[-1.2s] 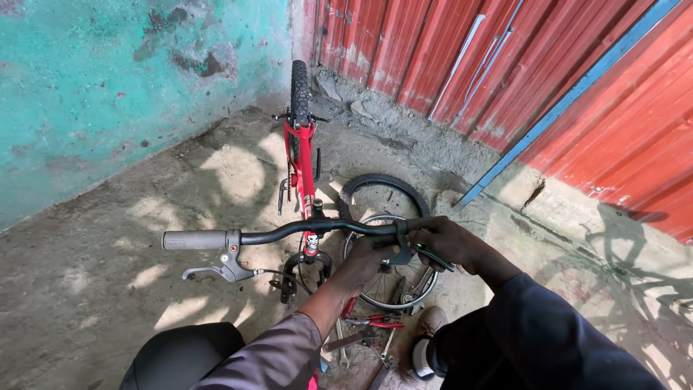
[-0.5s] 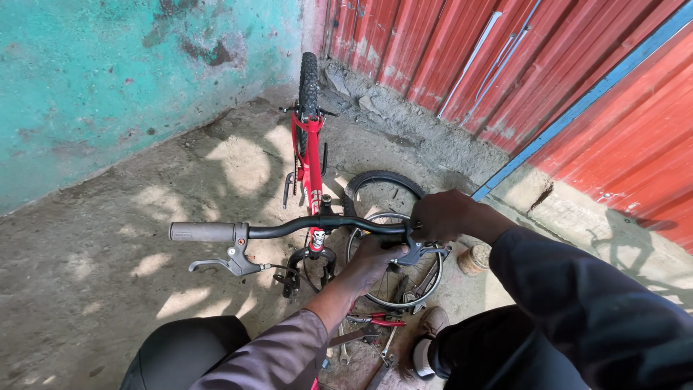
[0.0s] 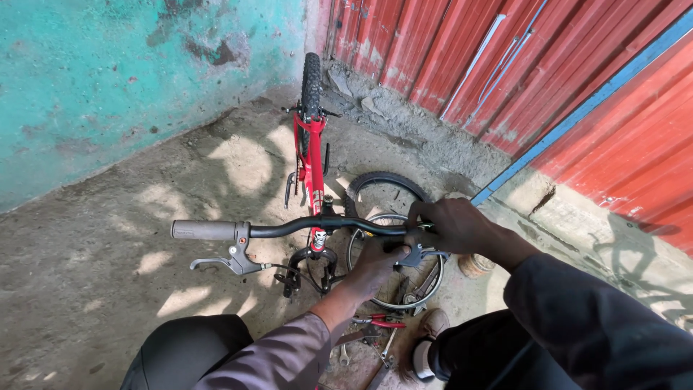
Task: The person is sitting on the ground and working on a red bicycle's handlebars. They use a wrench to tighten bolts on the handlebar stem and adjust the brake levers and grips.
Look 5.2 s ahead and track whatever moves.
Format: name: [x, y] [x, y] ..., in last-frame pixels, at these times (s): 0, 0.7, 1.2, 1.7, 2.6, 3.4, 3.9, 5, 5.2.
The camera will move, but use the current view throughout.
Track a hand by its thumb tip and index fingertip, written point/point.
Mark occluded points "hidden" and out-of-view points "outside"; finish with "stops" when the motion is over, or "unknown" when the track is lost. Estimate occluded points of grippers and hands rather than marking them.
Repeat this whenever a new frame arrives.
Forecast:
folding hex key multi-tool: [424, 226] [425, 247] [433, 248] [408, 267] [477, 235] [466, 241] [472, 232] [502, 234] [437, 246]
left hand: [416, 250]/[415, 243] [412, 246]/[424, 265] [414, 246]/[424, 266] [410, 250]/[415, 265] [410, 247]/[412, 263] [244, 243]/[248, 240] [270, 257]/[267, 249] [271, 257]/[277, 248] [267, 256]/[275, 246]
right hand: [411, 243]/[419, 227] [409, 242]/[423, 238] [411, 258]/[414, 255] [404, 239]/[407, 253] [454, 229]/[456, 235] [455, 221]/[456, 226] [462, 213]/[467, 217] [522, 213]/[510, 225] [439, 232]/[434, 235]

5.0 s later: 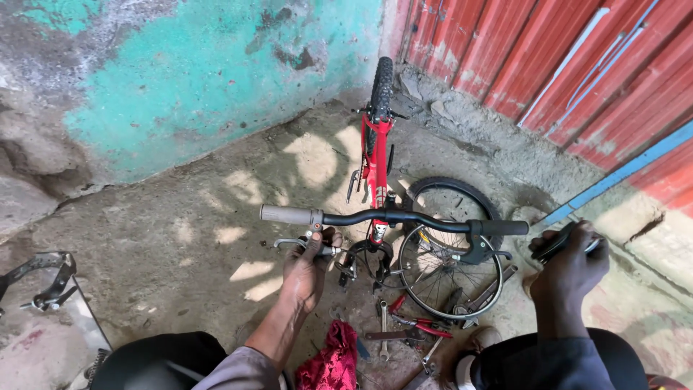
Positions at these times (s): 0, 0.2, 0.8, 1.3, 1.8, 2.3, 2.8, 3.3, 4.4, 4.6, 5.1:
folding hex key multi-tool: [558, 243] [478, 244] [400, 283] [346, 232] [324, 229] [326, 228] [320, 229] hidden hidden hidden hidden
left hand: [318, 234]/[325, 228] [315, 232]/[324, 225] [312, 236]/[313, 224] [300, 244]/[315, 227] [315, 232]/[316, 229] [318, 230]/[319, 231] [321, 228]/[326, 229] [320, 228]/[321, 229] [328, 228]/[318, 227] stops
right hand: [583, 222]/[567, 234] [481, 229]/[476, 233] [381, 272]/[391, 272] [331, 242]/[337, 230] [318, 244]/[317, 226] [325, 238]/[317, 224] [324, 239]/[317, 227] [321, 233]/[321, 224] [330, 226]/[311, 214] [328, 225]/[306, 216] [310, 221]/[305, 221]

